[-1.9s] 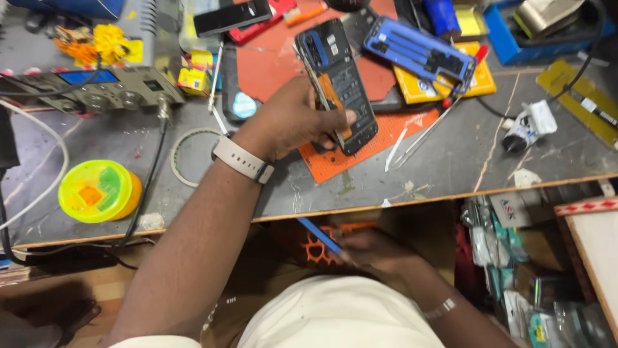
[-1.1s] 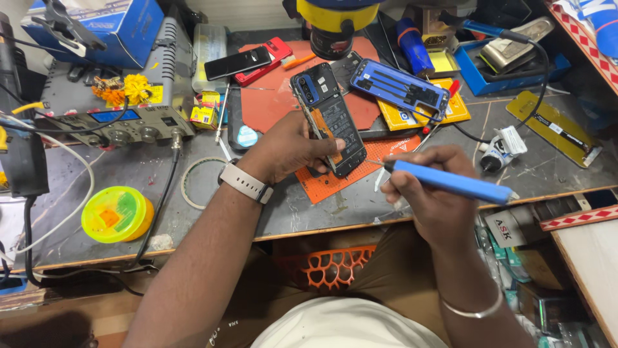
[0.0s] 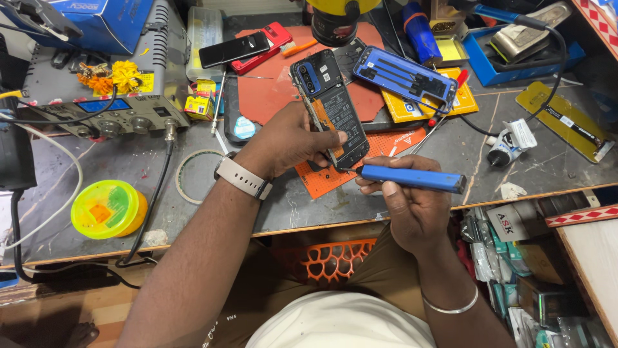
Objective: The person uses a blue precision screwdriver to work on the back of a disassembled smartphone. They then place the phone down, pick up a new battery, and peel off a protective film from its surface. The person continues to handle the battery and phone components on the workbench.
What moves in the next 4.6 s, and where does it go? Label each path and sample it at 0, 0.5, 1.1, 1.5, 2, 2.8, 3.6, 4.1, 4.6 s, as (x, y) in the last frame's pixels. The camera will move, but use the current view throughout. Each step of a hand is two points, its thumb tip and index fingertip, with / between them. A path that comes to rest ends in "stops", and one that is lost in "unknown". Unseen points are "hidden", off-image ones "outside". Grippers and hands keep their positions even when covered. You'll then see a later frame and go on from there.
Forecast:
blue precision screwdriver: (408, 178) (398, 187) (395, 190) (393, 191) (389, 195) (387, 198) (382, 206) (345, 192) (337, 193)
right hand: (391, 181)/(394, 162) (381, 189)/(386, 169) (377, 192)/(382, 174) (377, 192)/(381, 173) (371, 192)/(373, 175) (366, 195)/(371, 177) (367, 194)/(377, 192) (339, 179)/(343, 170) (343, 183)/(339, 177)

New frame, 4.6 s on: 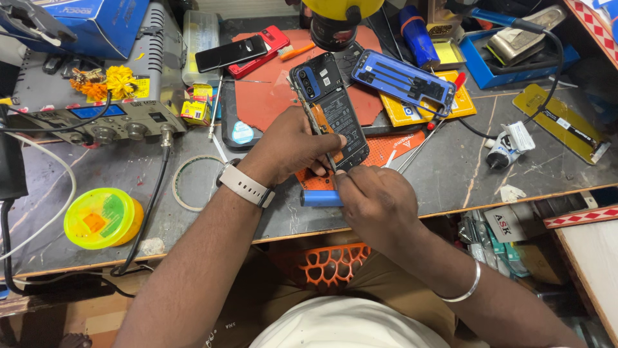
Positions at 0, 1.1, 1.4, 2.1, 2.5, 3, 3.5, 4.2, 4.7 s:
black disassembled smartphone: (329, 112) (331, 134) (331, 136) (327, 120) stops
blue precision screwdriver: (338, 198) (470, 76) (468, 70) (458, 80) (422, 97) (467, 163) (468, 166) (485, 172) (453, 165)
blue phone back cover: (404, 82) (402, 84) (403, 90) (396, 146) (364, 164) (362, 156) (359, 158) (356, 157) (357, 150)
left hand: (344, 141)/(341, 144) (338, 159)/(339, 155) (332, 159)/(324, 152) (341, 122)/(313, 117) (338, 151)/(344, 144) (330, 140)/(339, 133) (330, 140)/(339, 132) (335, 138)/(342, 130) (330, 133)/(336, 125)
right hand: (344, 187)/(340, 182) (444, 91)/(468, 88) (445, 94)/(457, 91) (437, 106)/(441, 108) (405, 120)/(415, 120) (468, 172)/(471, 155) (427, 164)/(431, 148) (385, 139)/(391, 134) (420, 156)/(416, 147)

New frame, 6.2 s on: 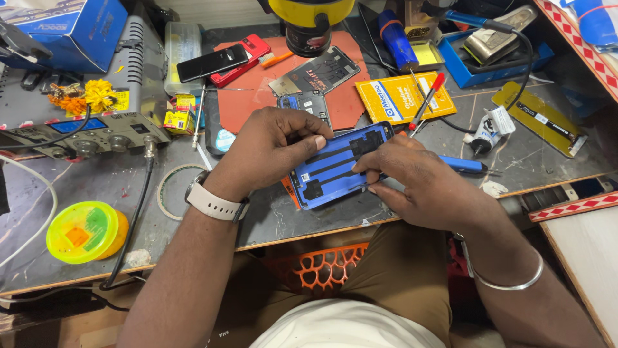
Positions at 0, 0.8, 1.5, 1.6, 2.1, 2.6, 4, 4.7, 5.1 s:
right hand: (373, 191)/(360, 169) (366, 190)/(360, 181) (366, 202)/(354, 176) (367, 202)/(353, 178) (359, 204)/(352, 180) (363, 191)/(358, 171) (369, 190)/(357, 177) (367, 187)/(370, 163) (369, 196)/(368, 157)

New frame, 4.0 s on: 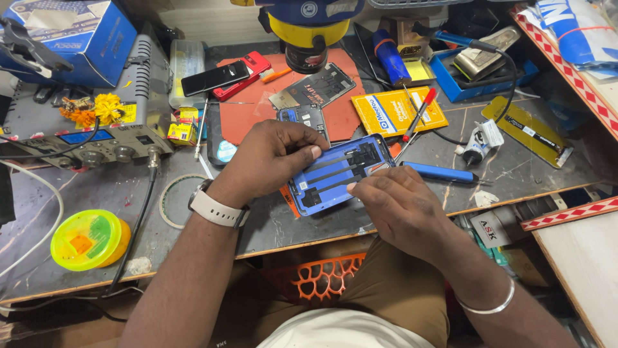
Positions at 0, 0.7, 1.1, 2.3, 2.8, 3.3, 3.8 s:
right hand: (365, 199)/(353, 186) (363, 196)/(366, 172) (365, 205)/(364, 167) (364, 209)/(359, 179) (365, 204)/(365, 183) (360, 204)/(357, 188) (371, 201)/(356, 189)

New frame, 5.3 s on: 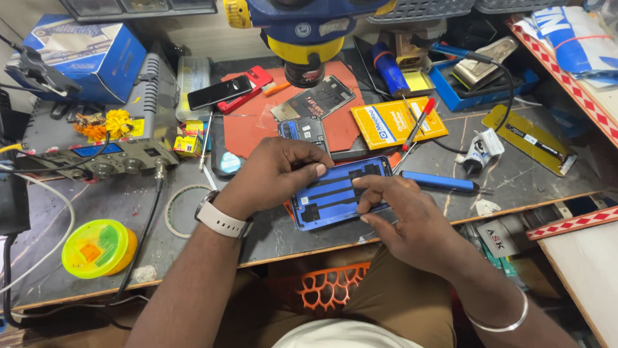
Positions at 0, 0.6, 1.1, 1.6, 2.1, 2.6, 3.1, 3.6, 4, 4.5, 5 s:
blue phone back cover: (344, 192) (342, 190) (342, 192) (344, 194) (345, 191) (341, 177) (349, 179) (369, 170) (375, 158) (373, 159) (379, 157)
left hand: (323, 171)/(329, 169) (321, 169)/(327, 166) (323, 171)/(329, 167) (325, 172)/(331, 169) (324, 169)/(331, 165) (320, 158)/(322, 152) (327, 164)/(331, 157) (304, 123)/(292, 131) (328, 200)/(331, 184) (324, 192)/(326, 188) (263, 180)/(253, 170)
right hand: (368, 220)/(360, 185) (362, 214)/(360, 188) (364, 217)/(359, 184) (364, 219)/(357, 202) (366, 216)/(356, 209) (409, 185)/(438, 162) (386, 161)/(389, 143) (410, 155)/(419, 139) (412, 145)/(421, 133) (409, 146)/(417, 134) (419, 146)/(429, 134)

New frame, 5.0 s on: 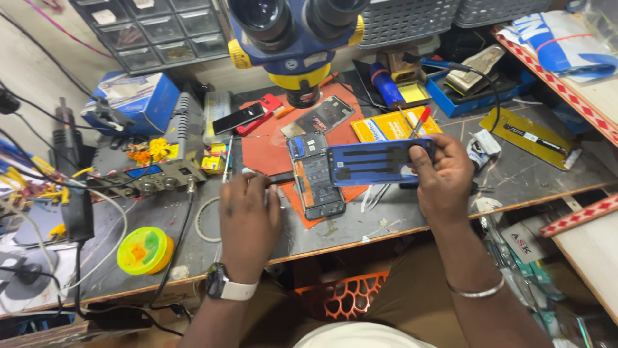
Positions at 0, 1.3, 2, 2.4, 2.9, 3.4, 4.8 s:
black disassembled smartphone: (316, 176) (274, 196) (266, 227) (286, 212) (323, 194) (328, 195) (326, 190)
blue phone back cover: (380, 162) (389, 162) (341, 185) (332, 193) (337, 204) (338, 205) (327, 178)
left hand: (276, 187)/(267, 179) (248, 188)/(268, 179) (233, 219)/(276, 202) (280, 195)/(281, 162) (321, 189)/(325, 155) (328, 193)/(334, 161) (315, 226)/(277, 160)
right hand: (415, 149)/(424, 138) (420, 150)/(429, 138) (370, 165)/(372, 155) (359, 165)/(355, 163) (361, 154)/(346, 155) (364, 149)/(345, 152) (364, 156)/(358, 151)

